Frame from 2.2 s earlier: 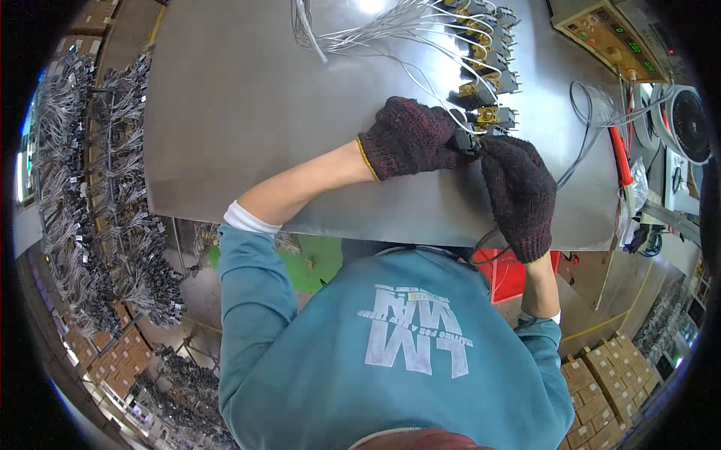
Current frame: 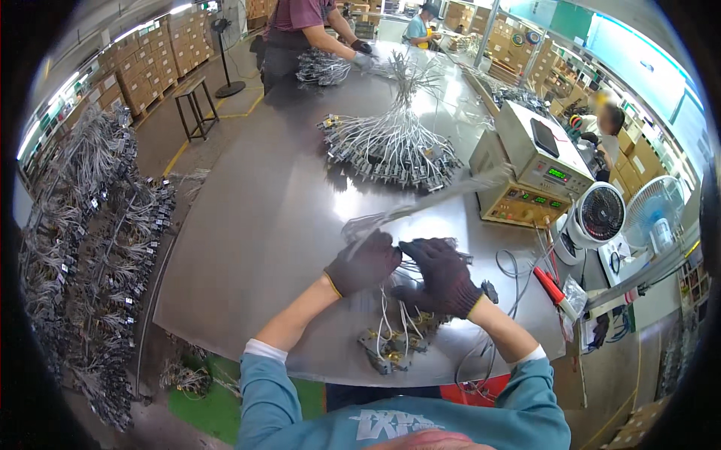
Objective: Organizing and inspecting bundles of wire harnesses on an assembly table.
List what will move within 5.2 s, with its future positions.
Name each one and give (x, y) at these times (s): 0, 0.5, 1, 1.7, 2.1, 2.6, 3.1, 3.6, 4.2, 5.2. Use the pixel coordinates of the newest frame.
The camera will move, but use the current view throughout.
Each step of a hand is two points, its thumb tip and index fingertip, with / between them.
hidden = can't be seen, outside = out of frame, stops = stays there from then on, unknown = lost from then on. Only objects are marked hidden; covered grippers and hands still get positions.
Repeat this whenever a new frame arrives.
white wire harness bundle with grey connectors: (397, 309) (391, 269) (398, 153) (407, 119) hidden hidden hidden hidden hidden hidden
white wire harness bundle with grey connectors: hidden hidden hidden hidden (260, 389) (260, 389) (260, 389) (260, 389) (272, 409) (284, 433)
large fan-shaped pile of wire harnesses: (391, 146) (391, 146) (386, 139) (399, 108) (389, 122) stops
left hand: (394, 264)/(401, 254) (359, 213)/(366, 207) (357, 226)/(356, 218) (351, 233)/(350, 228) (352, 238)/(350, 233) (206, 358)/(198, 347) (272, 406)/(261, 410) (273, 399)/(266, 406) (287, 408)/(292, 410) (288, 438)/(290, 433)
right hand: (400, 288)/(405, 247) (385, 232)/(394, 209) (383, 205)/(378, 175) (385, 170)/(385, 151) (389, 219)/(385, 203) (337, 305)/(323, 284) (261, 338)/(245, 325) (231, 337)/(216, 324) (217, 334)/(203, 319) (222, 340)/(209, 329)

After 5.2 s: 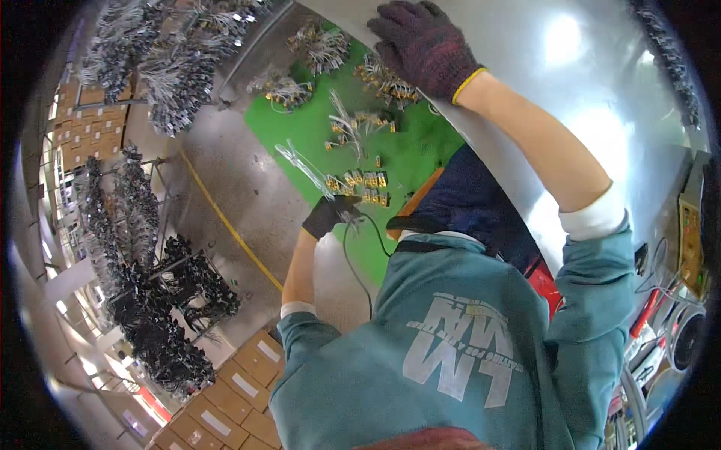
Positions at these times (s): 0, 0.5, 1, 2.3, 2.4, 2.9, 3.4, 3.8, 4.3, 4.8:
white wire harness bundle with grey connectors: (349, 193) (365, 177) (295, 185) (658, 132) (640, 123) (607, 105) (592, 80) (618, 104) (604, 108) (610, 107)
left hand: (351, 203)/(357, 198) (341, 192)/(342, 186) (209, 195)/(218, 182) (690, 141)/(668, 144) (646, 146)/(626, 149) (616, 74)/(599, 71) (589, 52)/(575, 60) (598, 42)/(594, 41) (573, 6)/(585, 8) (577, 11)/(587, 21)
right hand: (386, 40)/(376, 18) (408, 74)/(396, 50) (409, 101)/(394, 63) (634, 110)/(632, 106) (606, 114)/(612, 104) (556, 90)/(570, 71) (544, 90)/(551, 67) (602, 141)/(616, 117) (619, 223)/(635, 198) (631, 201)/(642, 180)

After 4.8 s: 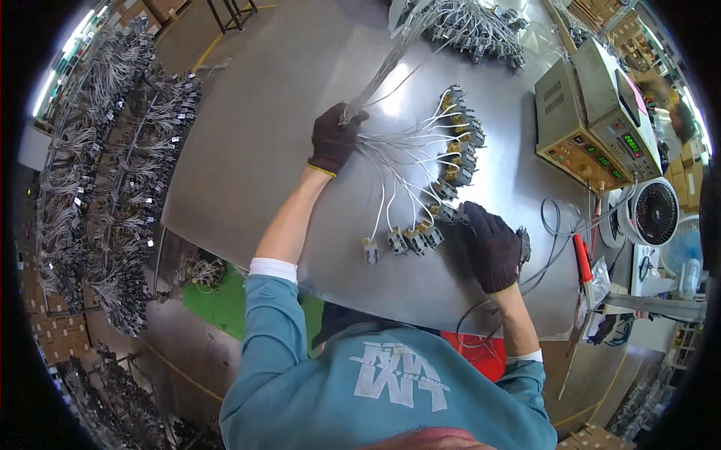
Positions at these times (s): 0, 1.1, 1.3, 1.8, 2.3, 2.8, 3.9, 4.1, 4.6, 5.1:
white wire harness bundle with grey connectors: (419, 166) (396, 185) (392, 187) (379, 210) (397, 212) (393, 212) (409, 217) stops
black test probe with grey cable: (524, 244) (524, 244) (524, 244) (524, 244) (524, 244) hidden (518, 223) (515, 212) (514, 215) (506, 226)
left hand: (348, 115)/(362, 114) (342, 120)/(356, 124) (345, 117)/(356, 124) (331, 176)/(324, 143) (395, 189)/(414, 167) (394, 194)/(427, 185) (403, 200)/(439, 182) (404, 198)/(446, 183) (414, 190)/(449, 179) (416, 183)/(449, 180)
right hand: (469, 231)/(466, 210) (441, 126)/(451, 92) (446, 135)/(457, 126) (443, 162)/(452, 143) (443, 163)/(447, 146) (501, 222)/(512, 196) (513, 226)/(515, 212) (509, 217)/(514, 202) (508, 223)/(508, 207) (500, 231)/(502, 213)

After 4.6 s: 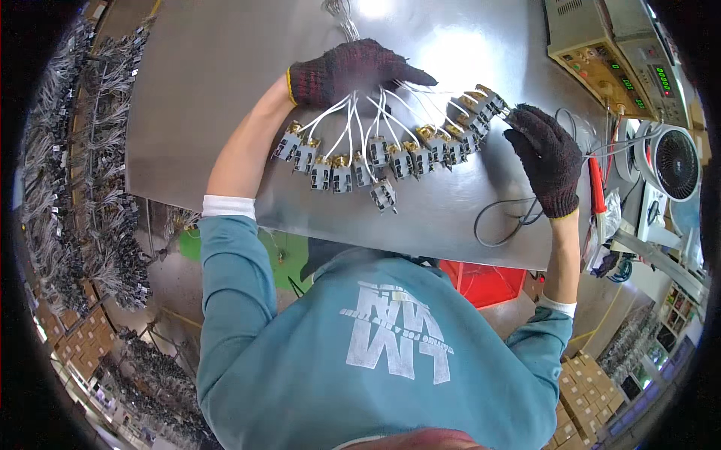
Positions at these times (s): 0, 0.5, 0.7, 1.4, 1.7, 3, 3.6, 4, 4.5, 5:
white wire harness bundle with grey connectors: (383, 121) (383, 128) (382, 121) (406, 118) (398, 117) (378, 119) (385, 118) (386, 117) (392, 113) (399, 108)
black test probe with grey cable: (522, 127) (511, 141) (507, 129) (520, 138) (515, 135) (491, 153) (482, 156) (467, 157) (458, 150) (476, 143)
left hand: (388, 91)/(433, 76) (390, 83)/(433, 77) (391, 81)/(432, 73) (401, 120)/(446, 89) (397, 108)/(439, 82) (374, 93)/(420, 74) (376, 93)/(421, 69) (383, 80)/(422, 65) (390, 74)/(428, 57) (391, 84)/(421, 52)
right hand: (514, 137)/(515, 116) (504, 146)/(506, 124) (505, 138)/(502, 119) (515, 145)/(518, 131) (510, 146)/(510, 130) (483, 159)/(485, 135) (476, 162)/(478, 143) (464, 164)/(466, 147) (458, 159)/(458, 139) (468, 158)/(467, 138)

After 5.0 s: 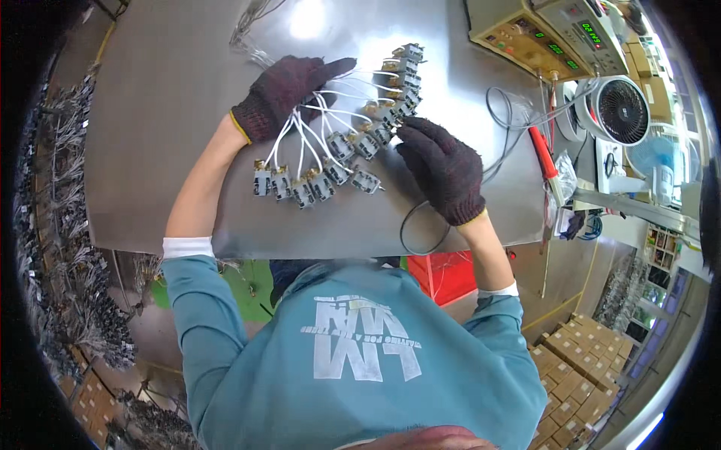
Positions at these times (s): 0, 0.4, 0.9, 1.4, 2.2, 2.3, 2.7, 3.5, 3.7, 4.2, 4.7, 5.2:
white wire harness bundle with grey connectors: (336, 118) (340, 115) (344, 117) (339, 116) (336, 118) (337, 117) (332, 117) (337, 113) (338, 115) (340, 115) (343, 111) (347, 105)
black test probe with grey cable: (412, 136) (427, 140) (419, 144) (409, 143) (397, 152) (385, 154) (356, 151) (415, 189) (401, 182) (404, 180) (408, 173) (395, 157)
left hand: (324, 97)/(348, 60) (329, 98)/(354, 54) (328, 96)/(354, 53) (321, 84)/(356, 53) (325, 92)/(350, 52) (325, 92)/(350, 50) (317, 98)/(343, 52) (316, 92)/(342, 50) (323, 94)/(338, 49) (323, 92)/(338, 48) (321, 91)/(337, 44) (326, 87)/(332, 39)
right hand: (409, 152)/(403, 133) (418, 148)/(415, 127) (412, 149)/(407, 133) (409, 153)/(402, 135) (388, 157)/(381, 138) (379, 156)/(371, 137) (364, 165)/(349, 145) (408, 197)/(406, 170) (403, 191)/(393, 174) (404, 192)/(393, 175) (408, 188)/(394, 171) (387, 161)/(383, 143)

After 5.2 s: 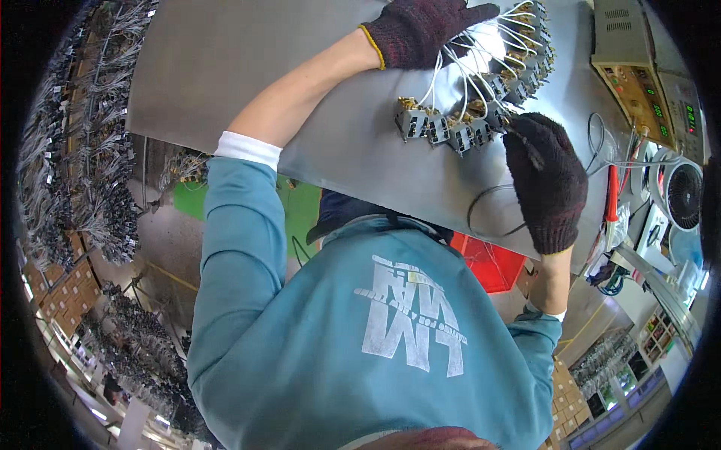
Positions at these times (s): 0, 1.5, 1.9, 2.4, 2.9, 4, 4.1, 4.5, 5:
white wire harness bundle with grey connectors: (478, 70) (496, 73) (496, 64) (503, 56) (495, 68) (502, 53) (501, 47) (502, 55) (500, 56)
black test probe with grey cable: (524, 141) (534, 139) (530, 132) (551, 166) (530, 168) (524, 144) (528, 141) (523, 150) (523, 155)
left hand: (463, 43)/(488, 3) (438, 55)/(501, 42) (442, 120)/(511, 104) (447, 129)/(518, 103) (445, 138)/(515, 113) (445, 135)/(514, 102) (450, 134)/(517, 99) (455, 129)/(520, 94) (466, 133)/(522, 97)
right hand: (513, 141)/(518, 122) (530, 162)/(531, 139) (531, 156)/(530, 134) (533, 166)/(543, 145) (522, 178)/(530, 154) (519, 164)/(521, 139) (525, 161)/(527, 138) (517, 166)/(520, 144) (513, 168)/(519, 149)

